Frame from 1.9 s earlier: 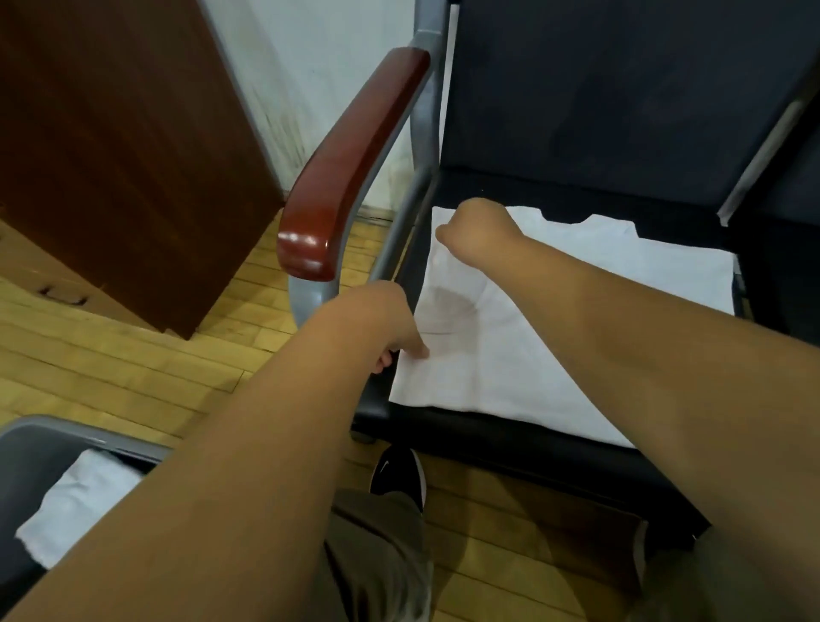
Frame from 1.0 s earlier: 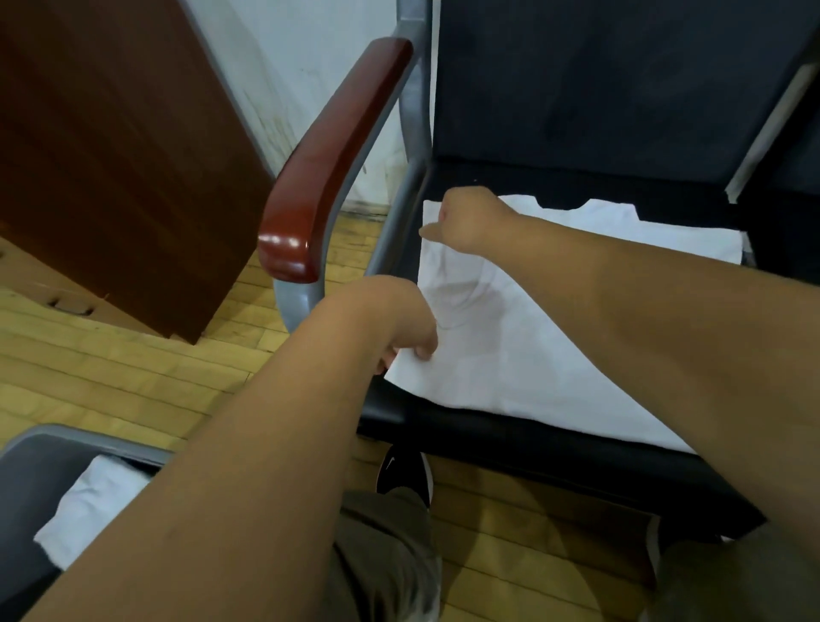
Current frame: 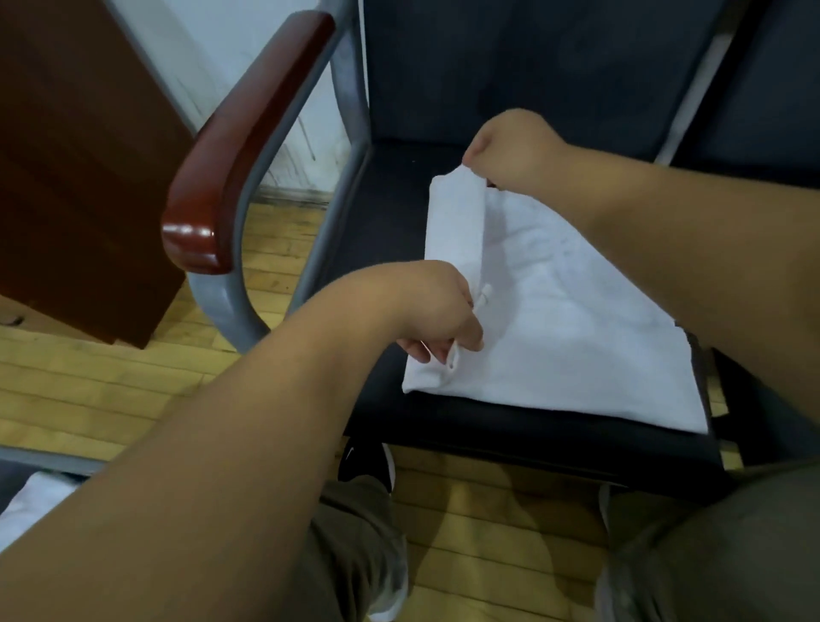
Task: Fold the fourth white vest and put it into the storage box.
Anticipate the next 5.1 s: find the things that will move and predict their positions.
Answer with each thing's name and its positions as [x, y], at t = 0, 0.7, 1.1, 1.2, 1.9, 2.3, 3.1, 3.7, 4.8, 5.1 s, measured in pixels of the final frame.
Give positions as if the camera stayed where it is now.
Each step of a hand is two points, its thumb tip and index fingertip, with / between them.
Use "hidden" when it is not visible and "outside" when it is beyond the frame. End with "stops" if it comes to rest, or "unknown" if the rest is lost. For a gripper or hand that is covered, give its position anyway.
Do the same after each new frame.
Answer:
white vest: [551, 314] [569, 276] [562, 287] [562, 287] [547, 269] [507, 293] [499, 299] [507, 308] [512, 307] [506, 310]
left hand: [473, 341]/[459, 332] [637, 350]/[620, 347] [694, 431]/[698, 402] [699, 426]/[691, 407] [601, 363]/[594, 367] [478, 364]/[465, 382] [419, 327]/[416, 344] [472, 387]/[438, 375] [466, 258]/[439, 259] [455, 264]/[438, 275]
right hand: [489, 159]/[486, 171] [623, 175]/[604, 186] [655, 224]/[663, 229] [653, 223]/[657, 220] [567, 142]/[557, 136] [481, 147]/[468, 136] [564, 337]/[572, 338] [540, 389]/[548, 375] [542, 250]/[535, 240] [530, 257]/[526, 250]

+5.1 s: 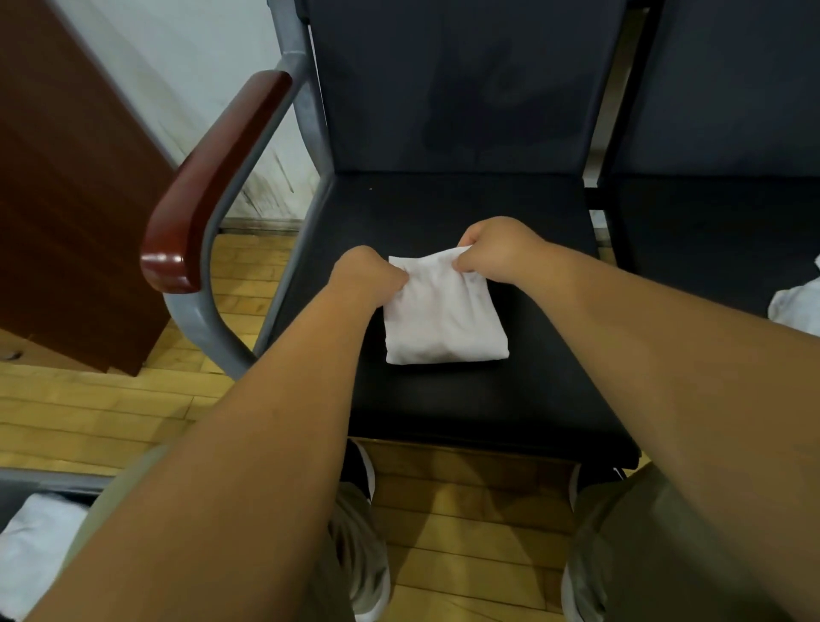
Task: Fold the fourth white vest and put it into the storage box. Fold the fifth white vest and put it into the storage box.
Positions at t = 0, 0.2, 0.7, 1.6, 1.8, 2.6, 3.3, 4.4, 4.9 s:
white vest: [443, 310] [445, 313] [444, 305] [401, 300] [335, 305] [1, 547] outside stops
left hand: [400, 274]/[385, 284] [411, 281]/[385, 279] [418, 278]/[398, 264] [351, 290]/[335, 257] [254, 304]/[240, 266] outside outside [393, 305]/[405, 313] [704, 367]/[711, 378]
right hand: [461, 263]/[460, 259] [460, 272]/[469, 258] [459, 270]/[476, 252] [480, 250]/[461, 237] [405, 252]/[354, 199] outside [80, 527]/[94, 521] [464, 288]/[451, 304] [819, 365]/[813, 383]

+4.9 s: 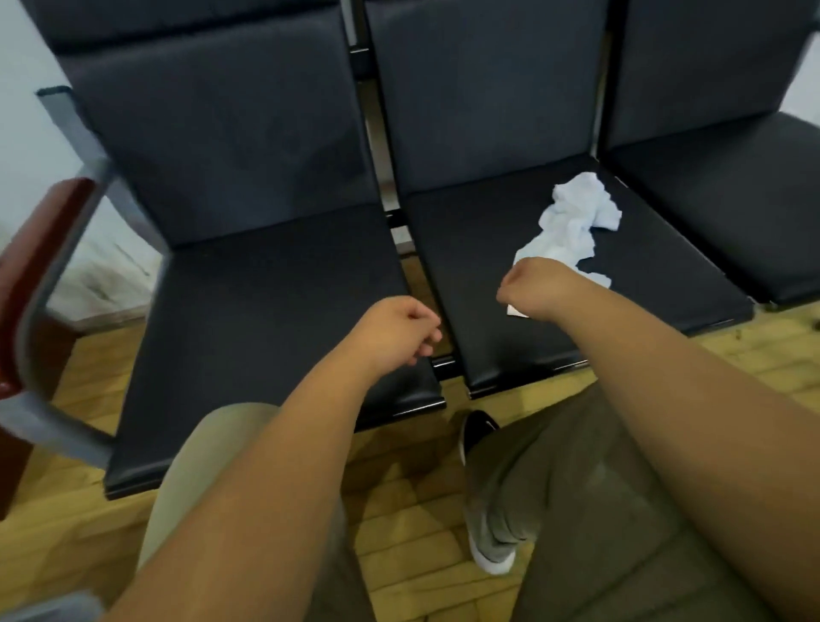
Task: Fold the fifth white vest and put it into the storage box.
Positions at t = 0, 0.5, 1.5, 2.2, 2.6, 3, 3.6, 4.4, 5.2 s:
white vest: [566, 233] [557, 243] [354, 316] [190, 415] [56, 345] hidden [88, 406] [272, 334] [306, 355]
left hand: [435, 317]/[442, 323] [468, 301]/[475, 298] [238, 206]/[272, 233] outside outside unknown
right hand: [511, 293]/[515, 305] [516, 312]/[523, 312] [382, 310]/[388, 320] [319, 318]/[318, 320] outside/[171, 17] unknown

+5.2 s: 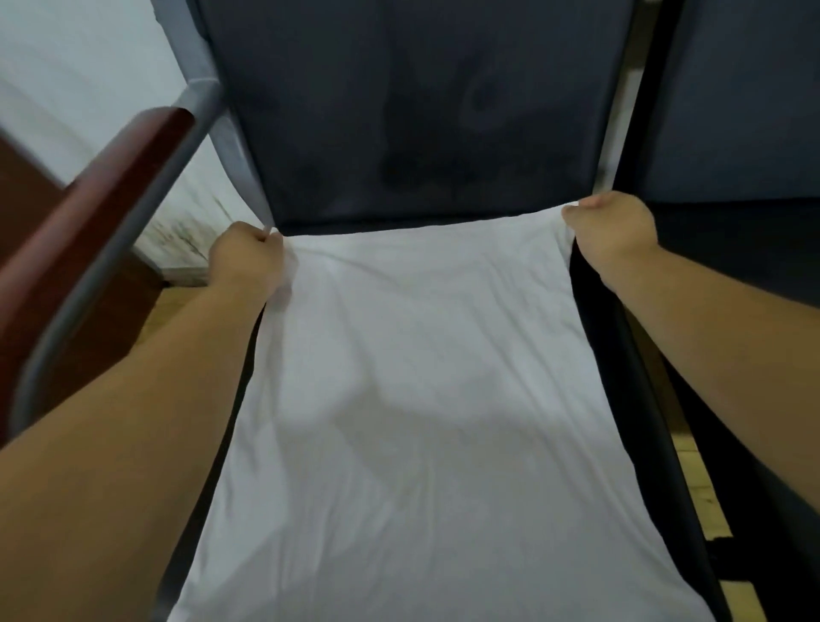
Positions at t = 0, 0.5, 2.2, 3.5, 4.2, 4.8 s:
white vest: [429, 430] [429, 431] [425, 480] [424, 442] [430, 509] [426, 438]
left hand: [271, 233]/[266, 246] [283, 330]/[256, 318] outside outside outside [303, 524]/[298, 467]
right hand: [571, 209]/[574, 208] [582, 303]/[595, 287] outside/[744, 578] outside outside [552, 531]/[548, 502]

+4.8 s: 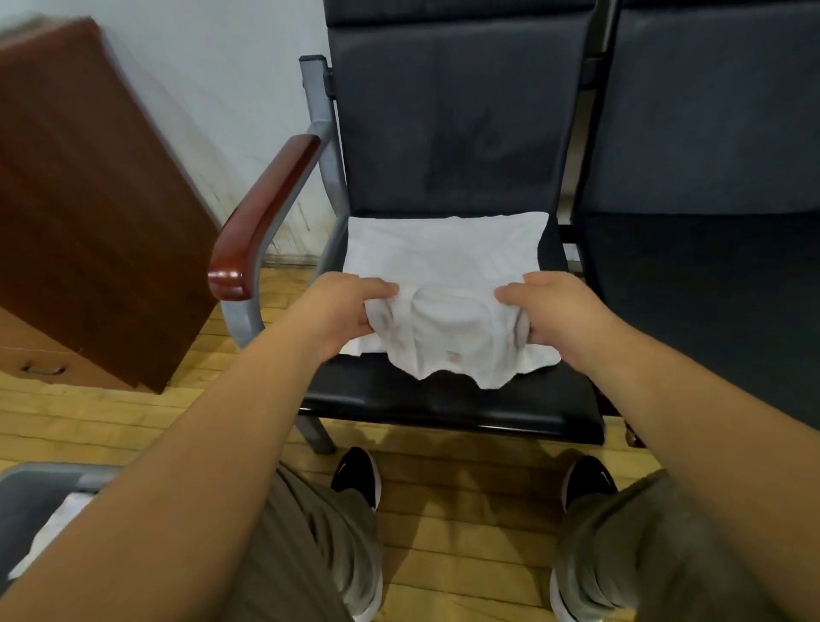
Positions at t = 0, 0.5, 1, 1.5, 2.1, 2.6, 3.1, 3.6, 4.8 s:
white vest: [446, 298] [447, 274] [447, 274] [446, 276] [444, 277] [448, 297] [455, 312] [461, 316] [461, 323]
left hand: [400, 291]/[389, 289] [358, 225]/[359, 235] [383, 292]/[370, 279] [346, 287]/[344, 294] [327, 308]/[315, 304] [328, 350]/[315, 343] [371, 305]/[352, 308] [399, 282]/[402, 269] [399, 250]/[405, 243]
right hand: [496, 292]/[498, 297] [518, 193]/[507, 228] [499, 297]/[510, 294] [544, 291]/[536, 285] [551, 313]/[552, 278] [562, 335]/[574, 339] [542, 326]/[556, 310] [477, 276]/[487, 279] [469, 282]/[478, 289]

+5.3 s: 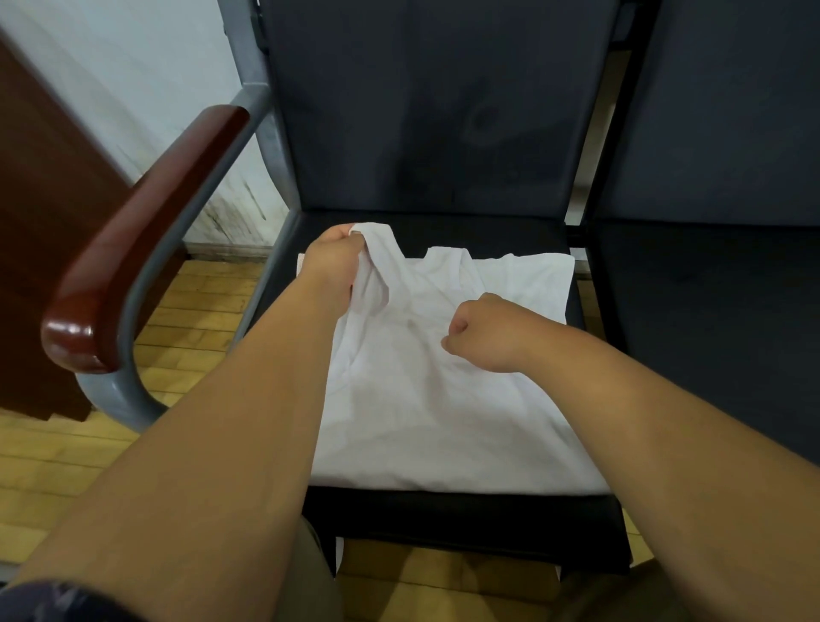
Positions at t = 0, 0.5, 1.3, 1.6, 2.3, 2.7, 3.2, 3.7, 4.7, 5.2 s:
white vest: [438, 378] [438, 381] [419, 375] [419, 375] [416, 378] [413, 387] [450, 386] [469, 371] [444, 347] [441, 338]
left hand: [366, 234]/[368, 231] [356, 234]/[355, 227] [276, 323]/[274, 323] [264, 432]/[240, 417] [276, 433]/[258, 432] [246, 423]/[253, 415] [321, 422]/[321, 389] [415, 442]/[401, 403] [575, 512]/[588, 485] [543, 445]/[532, 427]
right hand: [451, 334]/[462, 343] [451, 337]/[466, 350] [386, 326]/[401, 339] [342, 322]/[351, 325] [290, 292]/[310, 279] [282, 258]/[284, 255] [356, 218]/[350, 229] [419, 250]/[402, 251] [562, 283]/[567, 267] [533, 248]/[523, 247]

